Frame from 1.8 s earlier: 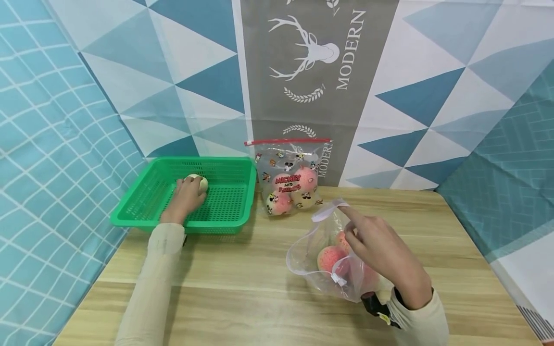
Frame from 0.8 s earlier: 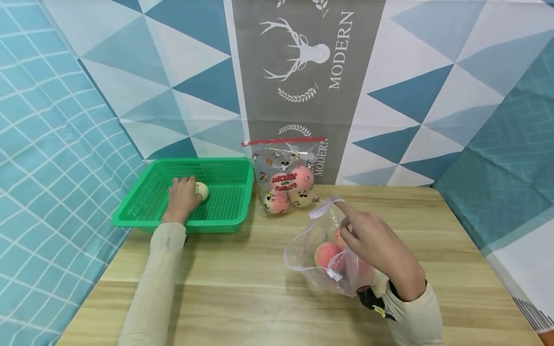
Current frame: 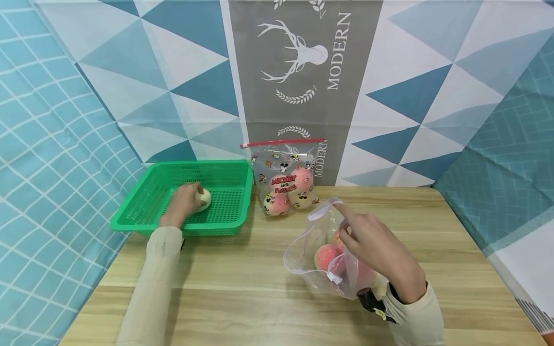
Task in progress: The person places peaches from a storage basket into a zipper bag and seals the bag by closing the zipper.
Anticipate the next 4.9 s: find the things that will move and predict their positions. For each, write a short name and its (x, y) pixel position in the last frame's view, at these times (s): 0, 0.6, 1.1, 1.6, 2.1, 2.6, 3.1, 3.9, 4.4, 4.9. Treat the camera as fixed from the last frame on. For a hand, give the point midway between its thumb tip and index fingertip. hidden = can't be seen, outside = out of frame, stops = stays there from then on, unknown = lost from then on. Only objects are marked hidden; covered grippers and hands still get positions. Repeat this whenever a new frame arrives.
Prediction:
pale yellow peach with pink blush: (203, 198) (210, 199) (210, 192) (219, 193) (226, 191) (245, 193) (251, 196) (269, 209) (292, 230) (316, 250)
left hand: (198, 198) (205, 198) (205, 194) (214, 198) (221, 197) (239, 202) (246, 206) (266, 221) (289, 244) (311, 261)

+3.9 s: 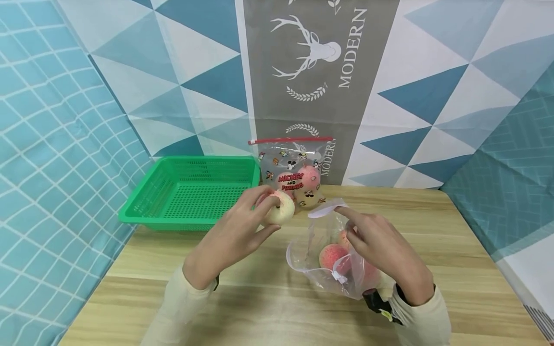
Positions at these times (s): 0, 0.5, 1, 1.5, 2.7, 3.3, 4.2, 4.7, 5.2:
pale yellow peach with pink blush: (279, 207) (301, 228) (325, 250) (328, 250) (324, 265) (331, 263) hidden hidden hidden
clear Berry Bunny zipper bag with lilac seal: (334, 254) (337, 255) (345, 257) (346, 256) (342, 252) (344, 248) (338, 241) (331, 243) (328, 243)
left hand: (275, 219) (298, 242) (320, 260) (323, 258) (312, 244) (304, 268) (298, 237) (293, 243) (287, 242)
right hand: (337, 223) (340, 221) (342, 221) (342, 223) (343, 214) (353, 208) (353, 240) (340, 254) (354, 248)

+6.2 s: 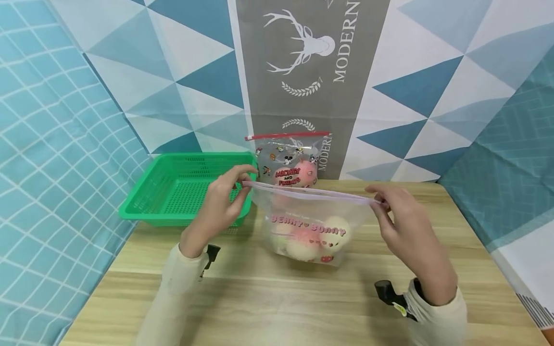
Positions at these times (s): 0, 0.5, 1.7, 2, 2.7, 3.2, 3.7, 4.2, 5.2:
clear Berry Bunny zipper bag with lilac seal: (309, 225) (302, 231) (300, 253) (299, 250) (297, 248) stops
left hand: (249, 181) (244, 198) (317, 227) (313, 225) (309, 223) (308, 221) (304, 219) (305, 223) (300, 221)
right hand: (366, 200) (353, 212) (325, 231) (327, 229) (330, 227) (330, 225) (332, 223) (325, 230) (333, 228)

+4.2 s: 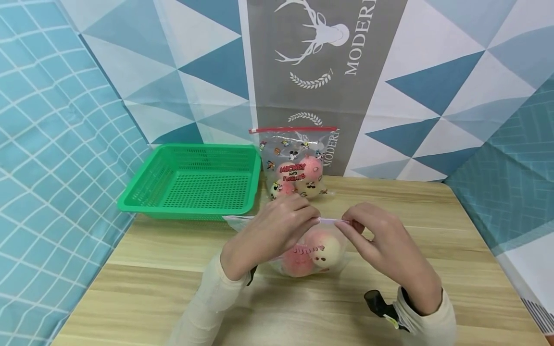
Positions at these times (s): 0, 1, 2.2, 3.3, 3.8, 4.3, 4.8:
clear Berry Bunny zipper bag with lilac seal: (304, 248) (305, 245) (308, 242) (307, 240) (308, 240) (310, 238) (316, 236)
left hand: (313, 223) (309, 221) (306, 214) (298, 212) (295, 209) (288, 206) (281, 205)
right hand: (336, 232) (344, 230) (355, 225) (363, 222) (368, 220) (370, 217) (375, 215)

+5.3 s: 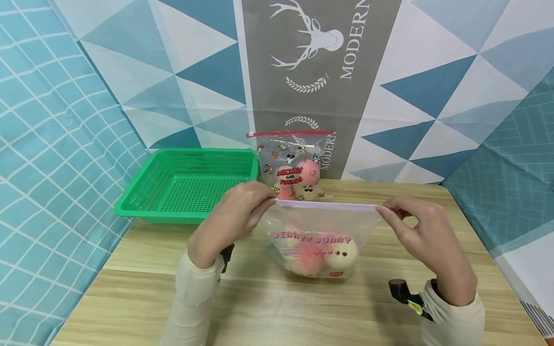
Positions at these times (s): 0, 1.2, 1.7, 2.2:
clear Berry Bunny zipper bag with lilac seal: (314, 238) (329, 236) (330, 233) (309, 209)
left hand: (272, 204) (261, 202) (262, 200) (247, 173)
right hand: (376, 214) (396, 210) (392, 203) (358, 165)

